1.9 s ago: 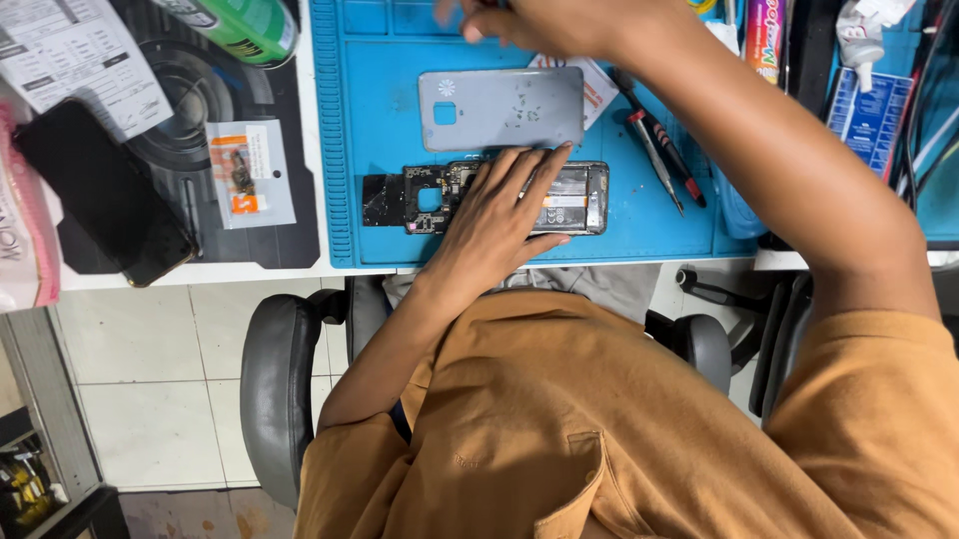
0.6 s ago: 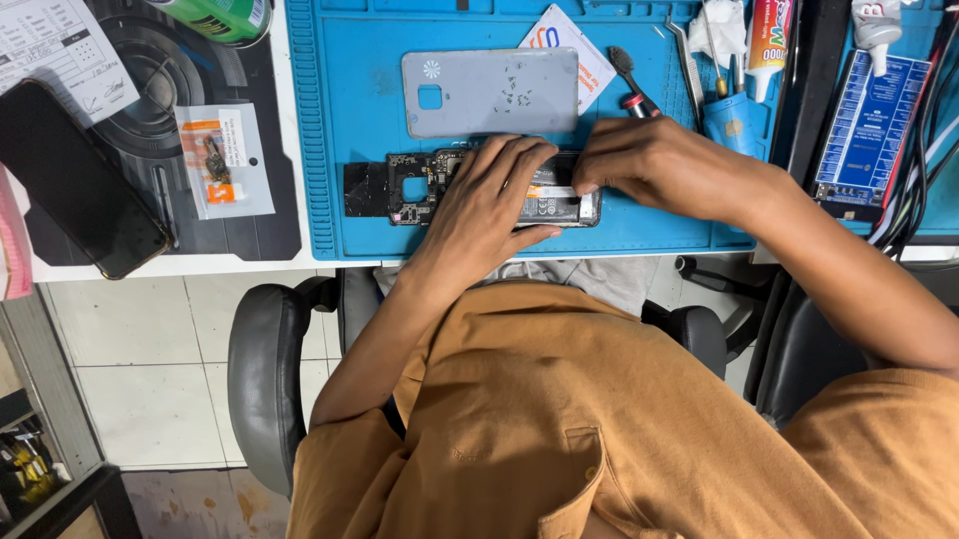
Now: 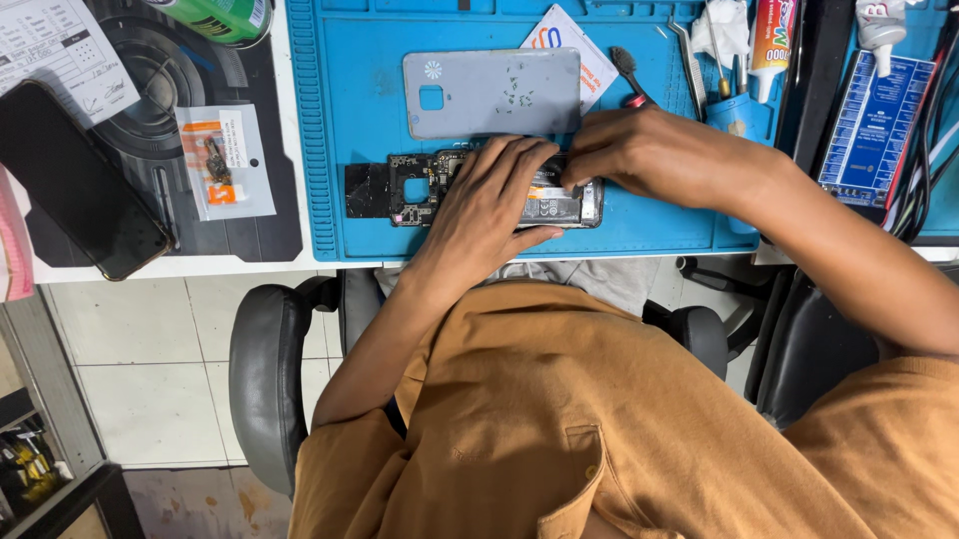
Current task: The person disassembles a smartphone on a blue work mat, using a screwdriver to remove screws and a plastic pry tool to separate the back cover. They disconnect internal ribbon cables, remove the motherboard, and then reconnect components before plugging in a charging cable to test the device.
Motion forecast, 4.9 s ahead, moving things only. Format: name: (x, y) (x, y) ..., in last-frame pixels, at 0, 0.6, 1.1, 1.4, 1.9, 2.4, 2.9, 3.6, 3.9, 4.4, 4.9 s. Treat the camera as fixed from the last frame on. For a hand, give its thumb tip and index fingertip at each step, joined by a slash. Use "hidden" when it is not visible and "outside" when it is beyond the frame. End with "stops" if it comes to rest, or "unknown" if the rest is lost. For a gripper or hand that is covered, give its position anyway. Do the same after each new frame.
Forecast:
left hand: (559, 236)/(548, 145) (567, 234)/(548, 158) (567, 230)/(553, 149) (567, 225)/(552, 147) (568, 224)/(552, 146) (567, 227)/(550, 146) (567, 228)/(556, 158) (577, 231)/(568, 155) stops
right hand: (603, 186)/(565, 178) (586, 171)/(569, 163) (608, 143)/(605, 130) (607, 144)/(602, 131) (616, 159)/(597, 137) (615, 135)/(588, 119) (611, 137)/(586, 122) (607, 135)/(594, 132) (622, 132)/(592, 123) (613, 135)/(595, 129) (607, 143)/(604, 143)

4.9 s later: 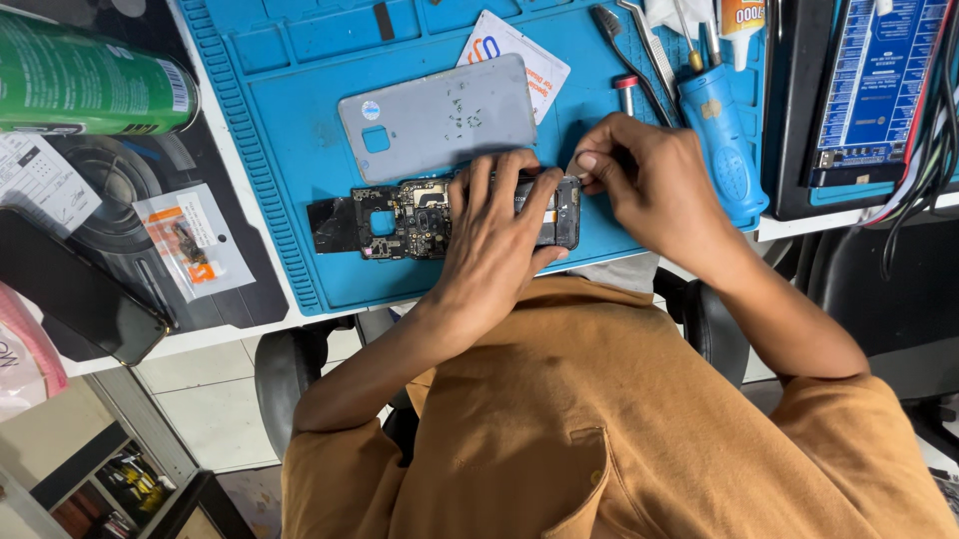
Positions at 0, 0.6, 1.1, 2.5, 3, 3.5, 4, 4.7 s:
small black speaker module: (568, 214) (568, 214) (567, 215) (617, 279) (627, 170) (632, 154) (628, 143) (628, 143)
opened smartphone body: (494, 214) (491, 216) (491, 215) (502, 210) (506, 222) (511, 233) stops
left hand: (564, 253)/(553, 171) (565, 253)/(556, 174) (562, 251)/(555, 174) (560, 254)/(536, 168) (533, 267)/(520, 182) (555, 205)/(556, 198) (573, 196)/(573, 191) (586, 191)/(594, 180)
right hand: (588, 157)/(585, 157) (583, 163)/(587, 160) (578, 156)/(581, 158) (640, 289)/(651, 307) (649, 188)/(653, 196) (661, 192)/(662, 191) (627, 220)/(632, 205) (590, 221)/(598, 199)

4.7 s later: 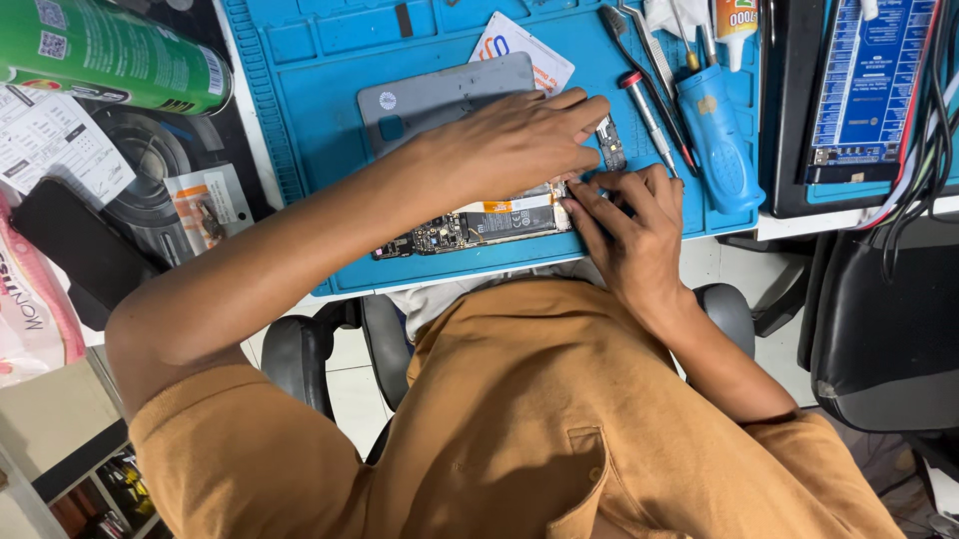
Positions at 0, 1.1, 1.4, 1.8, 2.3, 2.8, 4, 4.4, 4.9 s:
black ribbon cable: hidden (490, 148) (486, 143) (457, 152) (457, 152) (457, 152) (457, 152) (457, 152) (448, 161)
left hand: (562, 176)/(571, 167) (509, 129)/(513, 110) (512, 131)/(511, 113) (453, 103)/(463, 93) (494, 242)/(460, 156) (527, 244)/(495, 154) (406, 236)/(375, 171) (404, 187)/(397, 175) (360, 162)/(360, 169)
right hand: (567, 205)/(572, 181) (557, 178)/(566, 169) (557, 167)/(570, 160) (593, 180)/(582, 157) (587, 179)/(582, 157) (561, 153)/(572, 146) (567, 211)/(581, 203) (552, 170)/(555, 153) (499, 159)/(491, 137)

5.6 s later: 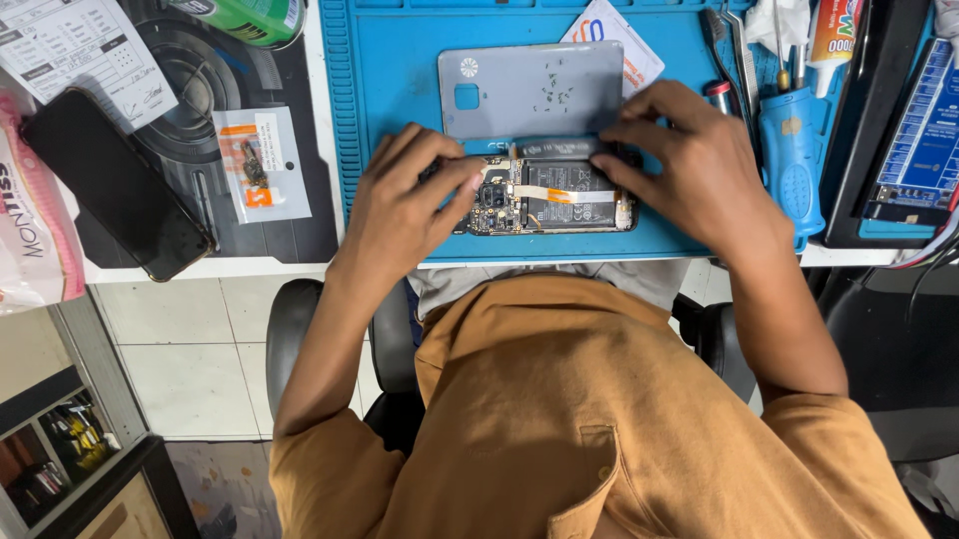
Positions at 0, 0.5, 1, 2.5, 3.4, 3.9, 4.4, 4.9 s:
black ribbon cable: (557, 150) (562, 174) (561, 173) (564, 175) (563, 176) (569, 176) stops
left hand: (476, 181)/(473, 171) (496, 216)/(504, 182) (498, 217)/(508, 179) (487, 188)/(503, 179) (496, 202)/(484, 194) (501, 203)/(483, 203) (491, 220)/(499, 184) (503, 206)/(495, 199)
right hand: (602, 160)/(612, 131) (602, 189)/(610, 163) (604, 188)/(612, 162) (604, 194)/(611, 166) (604, 194)/(613, 166) (606, 194)/(615, 166) (639, 196)/(647, 170) (639, 203)/(633, 184)

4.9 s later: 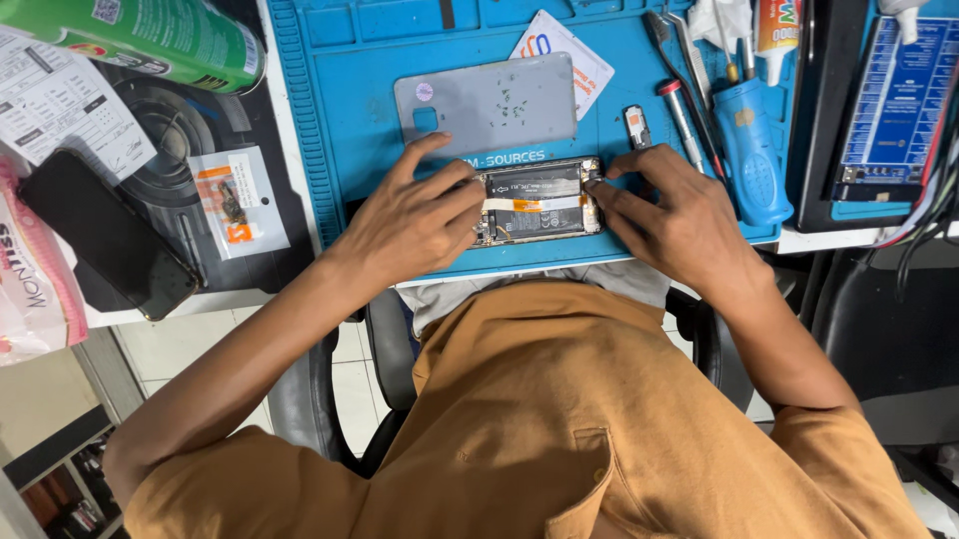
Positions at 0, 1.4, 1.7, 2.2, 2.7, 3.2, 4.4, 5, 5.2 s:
left hand: (475, 221)/(467, 215) (467, 218)/(462, 206) (466, 224)/(469, 198) (459, 203)/(470, 199) (467, 227)/(468, 204) (474, 220)/(480, 201) (475, 211)/(482, 202) (462, 250)/(467, 180) (455, 272)/(443, 173)
right hand: (605, 206)/(596, 189) (607, 216)/(596, 186) (602, 212)/(593, 182) (601, 212)/(602, 192) (603, 214)/(596, 188) (569, 198)/(585, 159) (503, 260)/(504, 221) (501, 262)/(515, 229) (517, 259)/(514, 221)

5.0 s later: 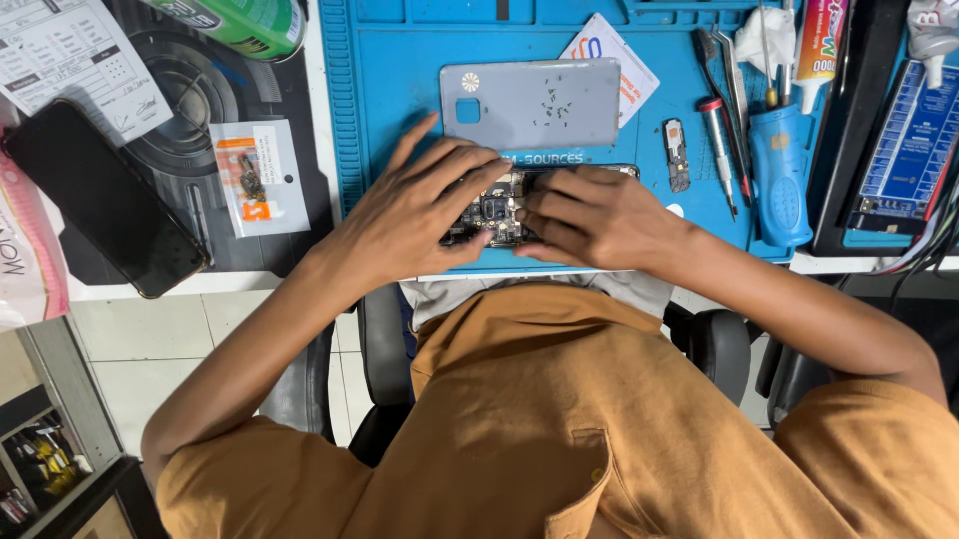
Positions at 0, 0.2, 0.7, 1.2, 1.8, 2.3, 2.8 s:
left hand: (482, 238)/(498, 166) (471, 260)/(475, 156) (469, 253)/(471, 153) stops
right hand: (522, 254)/(540, 222) (538, 253)/(539, 214) (528, 258)/(526, 214) (517, 249)/(532, 220) (533, 252)/(531, 209) (531, 256)/(550, 220) (526, 264)/(559, 232)

